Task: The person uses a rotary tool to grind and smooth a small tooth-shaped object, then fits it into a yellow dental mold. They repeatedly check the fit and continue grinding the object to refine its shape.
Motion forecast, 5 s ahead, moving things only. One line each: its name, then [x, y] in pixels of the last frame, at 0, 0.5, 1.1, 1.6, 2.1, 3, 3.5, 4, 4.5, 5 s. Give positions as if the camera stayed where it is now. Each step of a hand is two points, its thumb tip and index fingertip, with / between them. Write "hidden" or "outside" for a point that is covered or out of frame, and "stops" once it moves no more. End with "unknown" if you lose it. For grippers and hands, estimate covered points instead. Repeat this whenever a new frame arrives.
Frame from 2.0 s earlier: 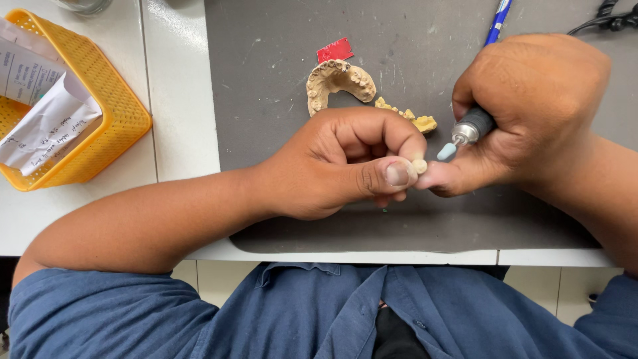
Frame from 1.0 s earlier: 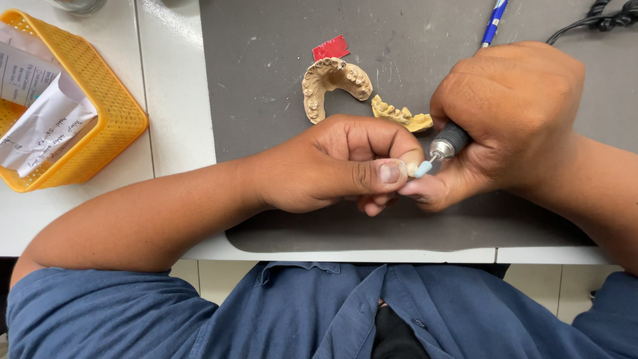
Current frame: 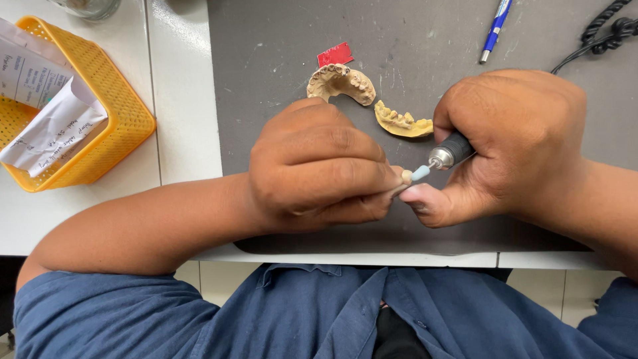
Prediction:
black rotary grinding tool: [473, 138] [470, 133] [475, 128] [470, 134] [469, 132] [479, 131] [495, 154] [488, 154] [492, 144] [477, 120]
small ivory tooth crown: [407, 177] [401, 165] [402, 169] [404, 166] [403, 159] [407, 157] [418, 154] [413, 148] [414, 149] [423, 161]
left hand: [401, 192]/[396, 181] [387, 169]/[388, 170] [390, 173]/[387, 176] [381, 161]/[381, 180] [375, 158]/[371, 175] [394, 161]/[390, 153] [397, 158]/[408, 155] [400, 156]/[405, 155] [401, 153]/[402, 152] [403, 164]/[404, 167]
right hand: [396, 194]/[461, 135] [397, 181]/[465, 128] [398, 182]/[468, 125] [392, 179]/[464, 131] [395, 174]/[465, 127] [406, 173]/[462, 128] [419, 157]/[435, 142] [415, 160]/[431, 141] [408, 171]/[441, 130] [404, 177]/[473, 125]

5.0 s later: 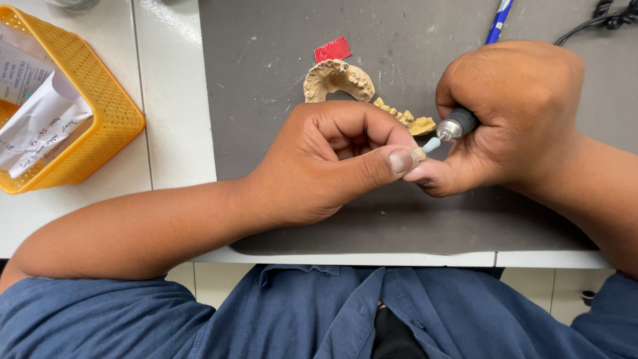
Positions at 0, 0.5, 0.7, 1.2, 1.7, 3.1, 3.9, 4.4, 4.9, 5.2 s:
small ivory tooth crown: [420, 154] [418, 156] [418, 156] [419, 159] [421, 168] [422, 170] [417, 148] [414, 144] stops
left hand: [399, 157]/[400, 160] [398, 158]/[404, 157] [397, 158]/[403, 157] [400, 161]/[405, 162] [404, 169]/[404, 174] [403, 170]/[403, 176] [393, 151]/[400, 155] [391, 151]/[395, 152] stops
right hand: [400, 170]/[471, 115] [396, 176]/[466, 117] [396, 173]/[464, 118] [395, 174]/[461, 119] [398, 184]/[456, 118] [398, 193]/[455, 117] [393, 168]/[458, 111] [394, 163]/[457, 109] stops

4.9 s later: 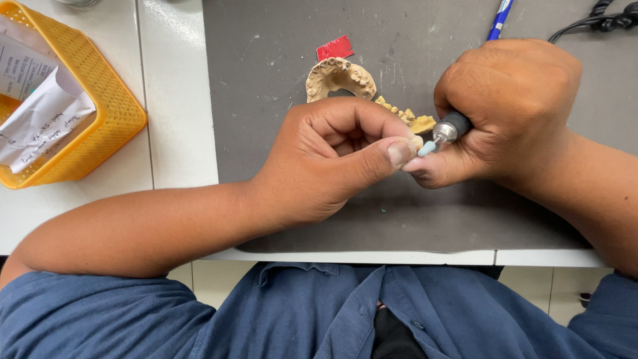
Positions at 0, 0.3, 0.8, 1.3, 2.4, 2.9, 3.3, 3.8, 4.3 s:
black rotary grinding tool: [471, 112] [469, 112] [465, 111] [466, 113] [471, 114] [472, 110] [510, 128] [500, 142] [503, 134]
small ivory tooth crown: [417, 143] [415, 143] [419, 159] [419, 161] [417, 149] [414, 142] [414, 132] [411, 139] [411, 137]
left hand: [393, 150]/[396, 154] [394, 149]/[397, 153] [400, 159]/[400, 160] [401, 161]/[404, 161] [395, 155]/[400, 151] [395, 149]/[399, 150] [395, 146]/[394, 145] [395, 151]/[401, 142] [397, 150]/[400, 146]
right hand: [395, 164]/[457, 108] [395, 164]/[458, 110] [389, 171]/[457, 112] [388, 173]/[457, 112] [396, 166]/[459, 113] [394, 155]/[457, 108] [422, 139]/[452, 101] [414, 145]/[429, 122] [420, 142]/[442, 114]

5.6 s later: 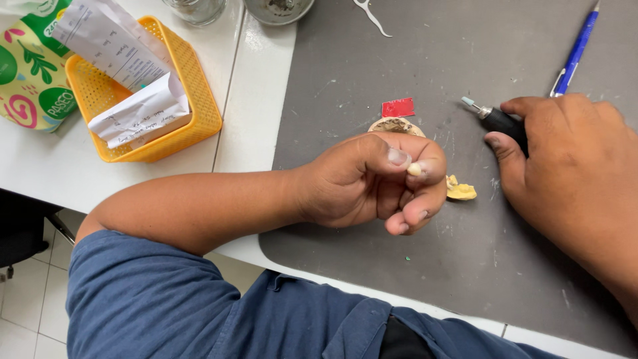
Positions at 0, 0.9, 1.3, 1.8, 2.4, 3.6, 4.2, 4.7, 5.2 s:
black rotary grinding tool: [533, 138] [513, 127] stops
small ivory tooth crown: [415, 170] [444, 166] [437, 152] [480, 122] [515, 137] [484, 195] [468, 200] [468, 202] [457, 203]
yellow partial dental mold: [457, 189] [457, 189] [457, 189] [457, 189] [465, 202] [465, 175] [469, 176] [468, 179] [451, 193]
beige horseshoe dental cast: [396, 127] [396, 127] [396, 127] [396, 127] [385, 121] [381, 111] stops
left hand: [406, 157]/[394, 185] [429, 170]/[430, 169] [420, 157]/[424, 154] [414, 202]/[429, 160] [446, 195]/[456, 175] [450, 188]/[467, 160] [454, 194]/[464, 171] [454, 197]/[464, 176] [452, 179]/[470, 170]
right hand: [493, 138]/[509, 109] [445, 171]/[463, 154] [440, 154]/[450, 147] [483, 125]/[483, 120] [525, 136]/[531, 123] [495, 205]/[496, 186] [484, 213]/[484, 197] [485, 210]/[500, 191] [477, 216]/[494, 195]

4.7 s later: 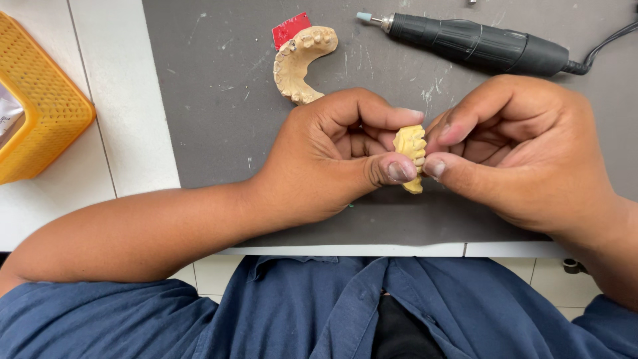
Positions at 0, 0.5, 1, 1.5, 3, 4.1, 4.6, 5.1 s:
small ivory tooth crown: [420, 162] [406, 167] [409, 161] [402, 158] [394, 154] [403, 140] [407, 150] [408, 153]
yellow partial dental mold: [410, 155] [390, 177] [396, 169] [393, 163] [386, 163] [399, 152] [402, 158] [399, 159]
left hand: [400, 164]/[410, 128] [395, 142]/[417, 119] [387, 130]/[425, 156] [392, 135]/[412, 158] [391, 158]/[392, 153] [395, 150]/[400, 139] [401, 160]/[403, 151] [399, 156]/[395, 155]
right hand: [440, 165]/[454, 140] [433, 174]/[448, 145] [428, 186]/[445, 151] [420, 186]/[430, 149] [418, 185]/[415, 140] [429, 178]/[433, 137] [427, 183]/[431, 142] [427, 186]/[429, 143]

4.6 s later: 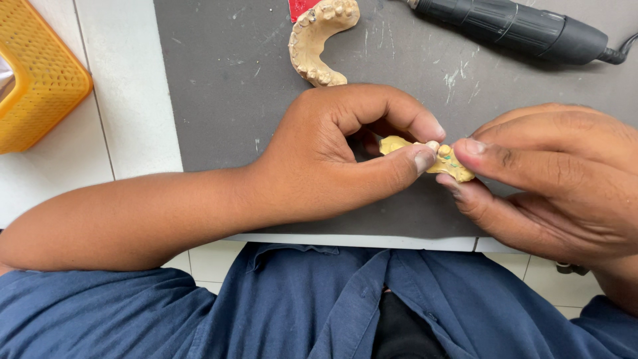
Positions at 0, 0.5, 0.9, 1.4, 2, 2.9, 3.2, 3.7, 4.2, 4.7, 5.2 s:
small ivory tooth crown: [433, 147] [433, 151] [432, 151] [449, 155] [449, 158] [449, 163] [449, 163] [448, 163] [439, 175] [437, 179] [453, 169]
yellow partial dental mold: [437, 163] [434, 164] [436, 165] [446, 167] [456, 175] [433, 157] [431, 151] [431, 153] [426, 164] [422, 168] [439, 164]
left hand: [425, 159]/[427, 148] [423, 153]/[418, 151] [424, 160]/[420, 154] [419, 185]/[431, 147] [409, 182]/[437, 160] [425, 194]/[448, 84] [429, 182]/[445, 129] [425, 185]/[440, 133] [426, 191]/[442, 136] [430, 193]/[441, 145] [437, 190]/[457, 141]
right hand: [449, 183]/[461, 140] [448, 186]/[459, 142] [450, 186]/[463, 142] [475, 187]/[498, 129] [465, 195]/[479, 148] [455, 189]/[486, 169] [453, 175]/[485, 172] [453, 180]/[484, 165] [453, 192]/[466, 181] [450, 199]/[467, 186] [475, 174]/[493, 149]

